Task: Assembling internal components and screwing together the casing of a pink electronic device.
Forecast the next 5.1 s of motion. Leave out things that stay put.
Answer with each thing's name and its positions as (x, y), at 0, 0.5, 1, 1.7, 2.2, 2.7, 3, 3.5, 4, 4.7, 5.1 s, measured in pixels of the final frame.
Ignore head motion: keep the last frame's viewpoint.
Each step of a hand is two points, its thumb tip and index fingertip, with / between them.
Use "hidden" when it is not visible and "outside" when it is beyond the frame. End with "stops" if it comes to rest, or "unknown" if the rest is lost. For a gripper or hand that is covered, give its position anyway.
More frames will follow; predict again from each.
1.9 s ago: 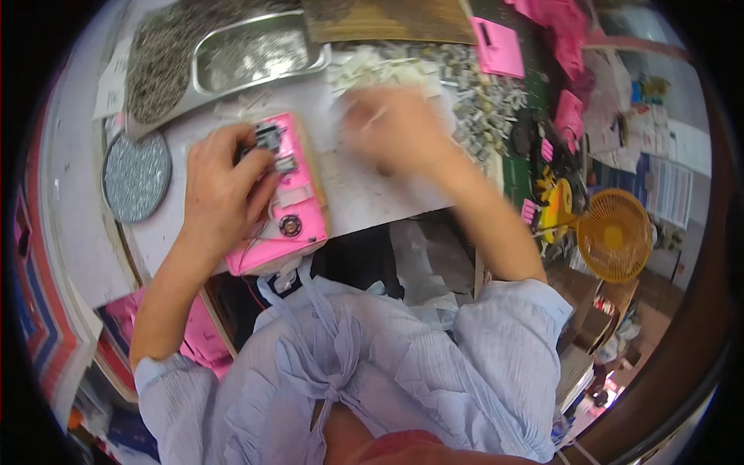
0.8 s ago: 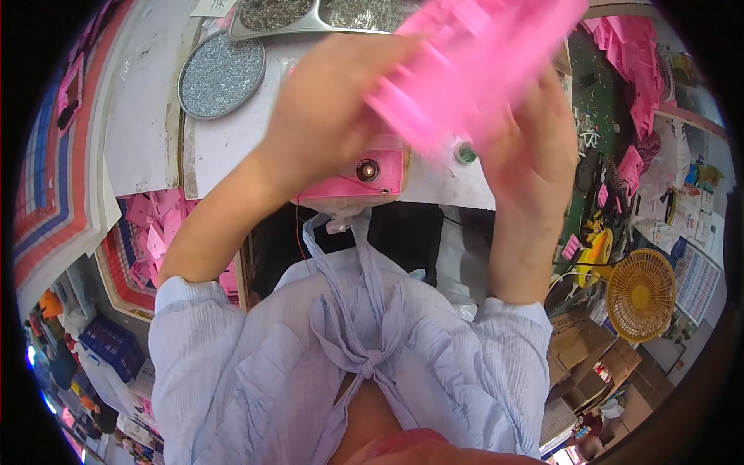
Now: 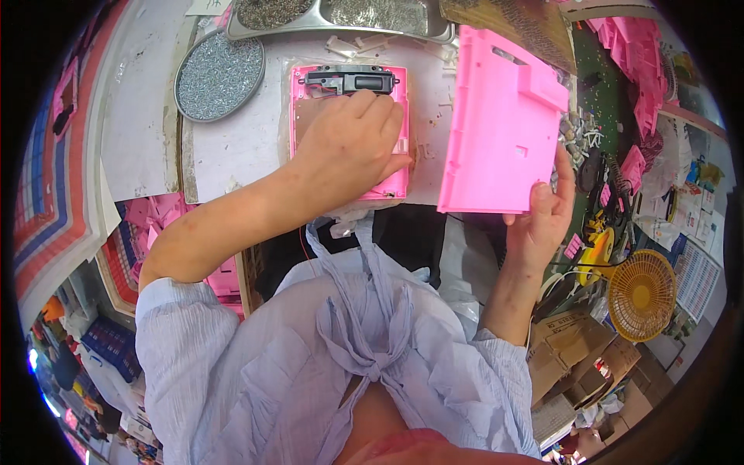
pink plastic back cover: (502, 126) (381, 115) (350, 130) stops
left hand: (394, 160)/(401, 109) (347, 148)/(319, 72) (312, 153)/(293, 91) (218, 84)/(215, 79) (209, 72)/(205, 72) (222, 66)/(219, 71) (267, 90)/(262, 95) (304, 89)/(289, 89) (312, 91)/(299, 92) (287, 117)/(286, 111) (380, 127)/(380, 120)
right hand: (541, 179)/(552, 141) (417, 166)/(447, 118) (380, 178)/(407, 115) (395, 153)/(399, 138) (234, 52)/(242, 49) (224, 40)/(233, 36) (243, 24)/(253, 20) (393, 65)/(398, 62) (381, 37)/(381, 27) (237, 44)/(244, 40) (247, 6)/(255, 1)

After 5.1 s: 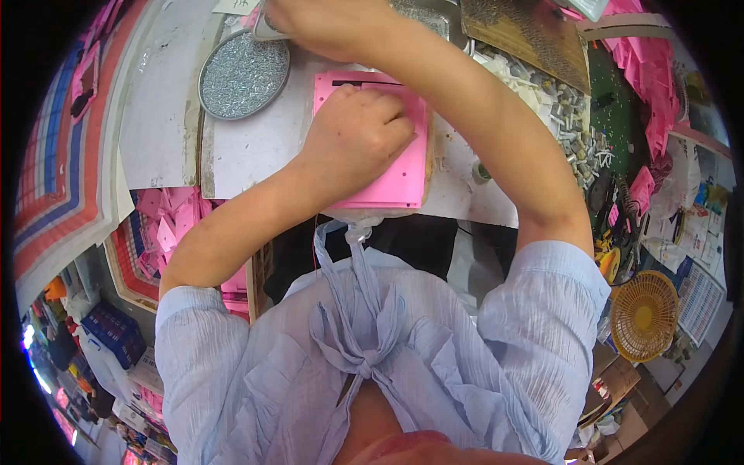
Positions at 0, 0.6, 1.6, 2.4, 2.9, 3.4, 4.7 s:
grey electric screwdriver: hidden hidden outside (338, 20) (549, 170) (555, 274) (539, 183)
left hand: (400, 139)/(400, 132) (237, 87)/(230, 82) (316, 134)/(315, 122) (342, 153)/(337, 137) (243, 63)/(235, 63) (246, 65)/(233, 77) (375, 184)/(367, 174)
right hand: (277, 9)/(285, 4) (414, 183)/(416, 173) unknown

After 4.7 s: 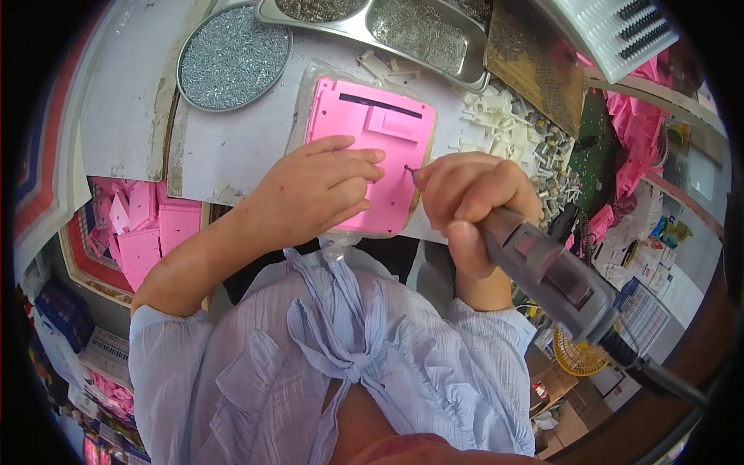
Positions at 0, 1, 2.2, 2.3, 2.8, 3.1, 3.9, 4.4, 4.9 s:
grey electric screwdriver: (535, 258) (549, 237) (476, 35) (464, 47) (477, 86) (414, 202) (392, 299) (373, 365) (368, 353)
left hand: (360, 204)/(354, 194) (360, 209)/(358, 194) (234, 63)/(228, 63) (231, 58)/(222, 66) (275, 121)/(268, 116) (308, 154)/(299, 145) (290, 189)/(272, 189) (300, 205)/(298, 192) (252, 191)/(292, 160)
right hand: (440, 226)/(467, 212) (454, 208)/(481, 189) (351, 35)/(390, 12) (324, 51)/(371, 28) (329, 72)/(359, 58) (392, 242)/(359, 106) (275, 253)/(300, 234) (325, 359)/(335, 278) (282, 313)/(303, 287)

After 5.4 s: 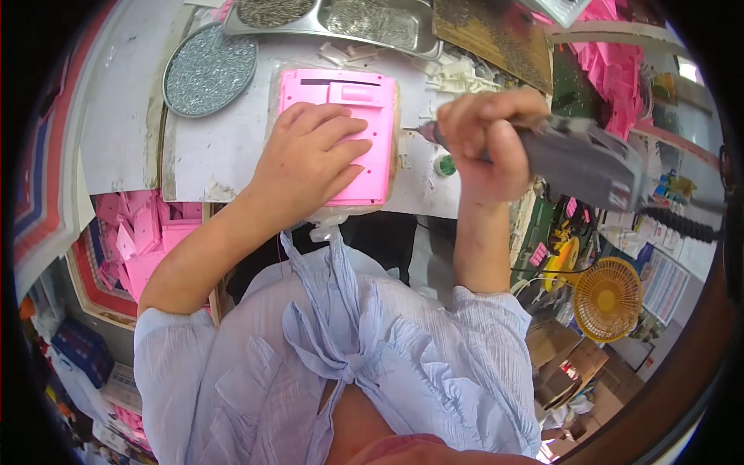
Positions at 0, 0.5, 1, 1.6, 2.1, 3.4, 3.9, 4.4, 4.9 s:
pink plastic back cover: (349, 122) (349, 122) (330, 138) (126, 250) hidden hidden hidden hidden hidden
grey electric screwdriver: (558, 157) (566, 178) (610, 227) (574, 92) (601, 80) stops
thin red wire: hidden hidden hidden hidden hidden (262, 176) (252, 152) (455, 186) (378, 246)
left hand: (351, 165)/(362, 142) (347, 163)/(356, 143) (310, 96)/(298, 62) (127, 232)/(108, 229) unknown
right hand: (501, 128)/(489, 100) (506, 151)/(495, 147) (583, 199)/(575, 170) (539, 88)/(523, 54) (572, 106)/(619, 86) (383, 112)/(389, 84) (329, 218)/(320, 194) (351, 234)/(349, 212) (382, 201)/(381, 189)

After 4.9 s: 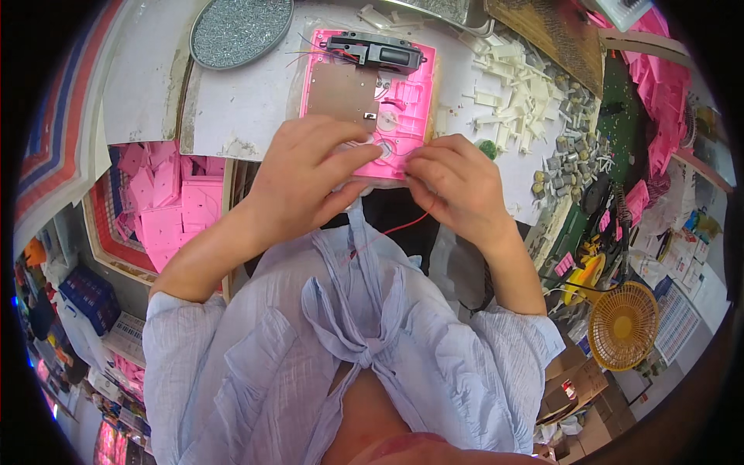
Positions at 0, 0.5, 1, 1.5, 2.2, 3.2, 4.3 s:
thin red wire: (401, 226) (387, 227) (388, 211) (438, 161) hidden hidden hidden
left hand: (353, 183)/(376, 154) (360, 179)/(374, 158) (361, 195)/(391, 180) (365, 192)/(395, 173) (301, 184)/(289, 184) (309, 183)/(312, 169) (304, 178)/(310, 167)
right hand: (412, 178)/(413, 165) (406, 189)/(409, 176) (414, 184)/(414, 172) (452, 188)/(449, 174) (329, 181)/(321, 154) (338, 194)/(325, 141) unknown

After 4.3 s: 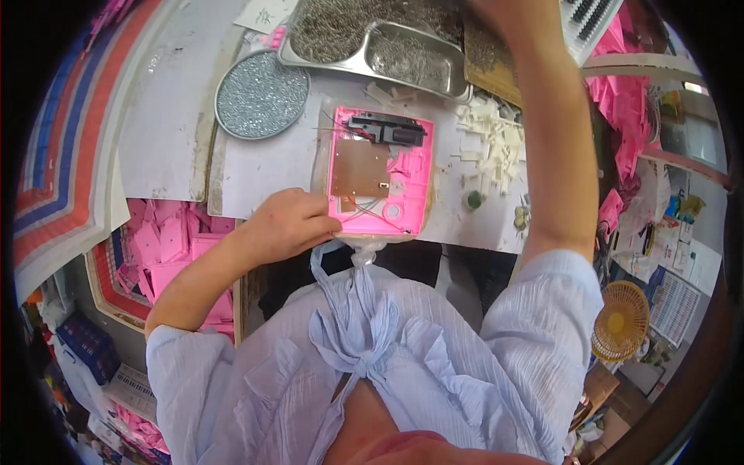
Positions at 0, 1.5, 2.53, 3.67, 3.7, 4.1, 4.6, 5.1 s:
white plastic latch: hidden (480, 165) (461, 182) (481, 200) (482, 200) (467, 201) (476, 184) (504, 171)
left hand: (327, 238)/(333, 228) (441, 68)/(441, 54) (409, 155)/(410, 145) (415, 189)/(419, 181) (418, 190)/(420, 181) (423, 202)/(433, 190) (427, 170)/(413, 201) (472, 81)/(447, 59)
right hand: outside (479, 173)/(487, 157) (454, 192)/(470, 170) (472, 208)/(481, 186) (476, 208)/(485, 185) (437, 200)/(442, 174) (444, 179)/(455, 165) (472, 165)/(483, 151)

